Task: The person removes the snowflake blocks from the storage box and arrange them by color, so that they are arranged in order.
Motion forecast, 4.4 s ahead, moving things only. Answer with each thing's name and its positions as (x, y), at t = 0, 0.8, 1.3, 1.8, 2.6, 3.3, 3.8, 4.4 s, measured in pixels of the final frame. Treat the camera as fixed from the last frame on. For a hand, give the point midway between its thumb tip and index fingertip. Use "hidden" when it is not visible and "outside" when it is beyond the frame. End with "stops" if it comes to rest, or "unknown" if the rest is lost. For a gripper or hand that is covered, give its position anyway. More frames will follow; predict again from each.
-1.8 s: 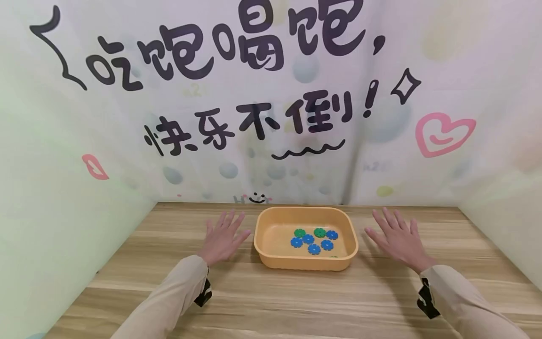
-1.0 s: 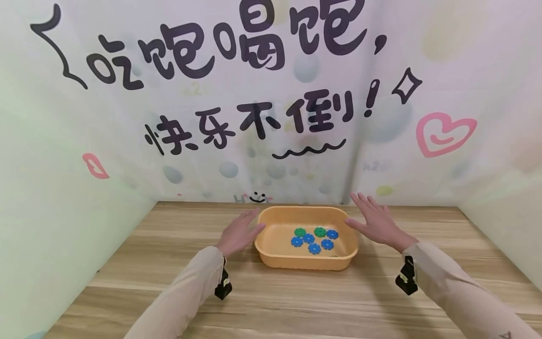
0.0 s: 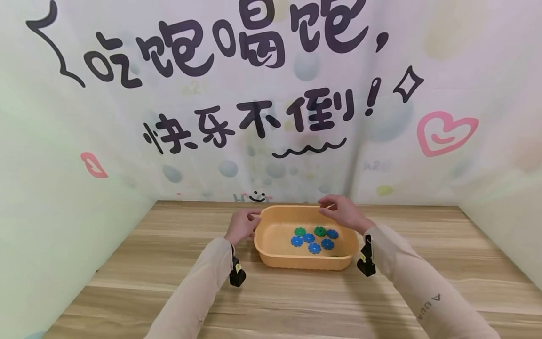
green snowflake block: (320, 231) (320, 231) (319, 231) (316, 232) (316, 232) (314, 237) (310, 243) (280, 274)
right hand: (317, 207) (314, 219) (314, 227) (314, 232) (316, 230) (313, 233) (308, 238) (278, 270)

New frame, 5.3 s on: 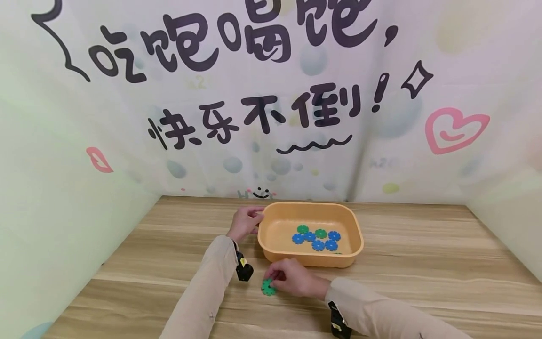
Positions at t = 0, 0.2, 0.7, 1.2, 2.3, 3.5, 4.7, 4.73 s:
right hand: (267, 282) (265, 283) (261, 280) (263, 280) (308, 225) (316, 233) stops

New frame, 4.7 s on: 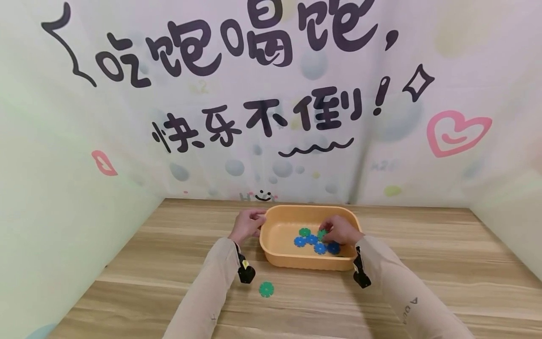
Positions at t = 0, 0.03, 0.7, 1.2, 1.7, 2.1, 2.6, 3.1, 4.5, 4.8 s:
green snowflake block: (322, 235) (322, 235) (315, 236) (305, 242) (290, 277) (289, 287) (284, 288) stops
right hand: (320, 235) (320, 235) (314, 231) (304, 239) (288, 273) (287, 283) (283, 283) (283, 282) (304, 216) (304, 217)

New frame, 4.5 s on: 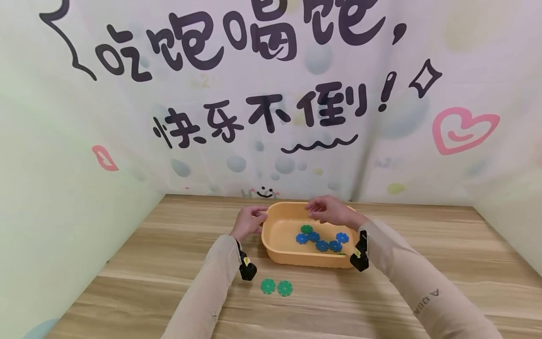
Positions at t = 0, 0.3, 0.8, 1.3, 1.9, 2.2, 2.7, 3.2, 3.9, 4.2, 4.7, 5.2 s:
green snowflake block: (307, 229) (307, 229) (307, 229) (306, 228) (306, 234) (308, 235) (312, 235) (316, 235) (315, 252) (309, 271) (308, 292) (303, 289)
right hand: (306, 213) (307, 215) (306, 223) (300, 227) (303, 234) (305, 236) (310, 233) (314, 231) (313, 249) (306, 267) (304, 287) (299, 284)

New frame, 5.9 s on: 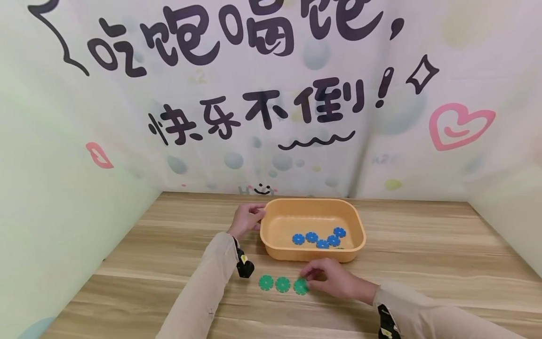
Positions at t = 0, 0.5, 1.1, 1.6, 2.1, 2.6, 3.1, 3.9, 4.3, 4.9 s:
right hand: (302, 281) (314, 253) (320, 225) (318, 233) (321, 244) (323, 247) (323, 245) (320, 236) stops

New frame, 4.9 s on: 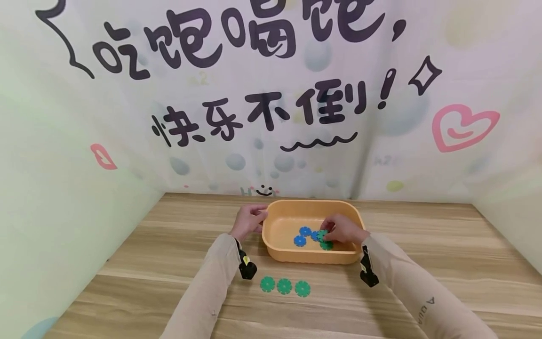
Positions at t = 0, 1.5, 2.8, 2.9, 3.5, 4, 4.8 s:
green snowflake block: (324, 235) (320, 280) (321, 290) stops
right hand: (321, 235) (316, 275) (317, 282) (318, 281) (323, 240) (324, 219) (320, 239)

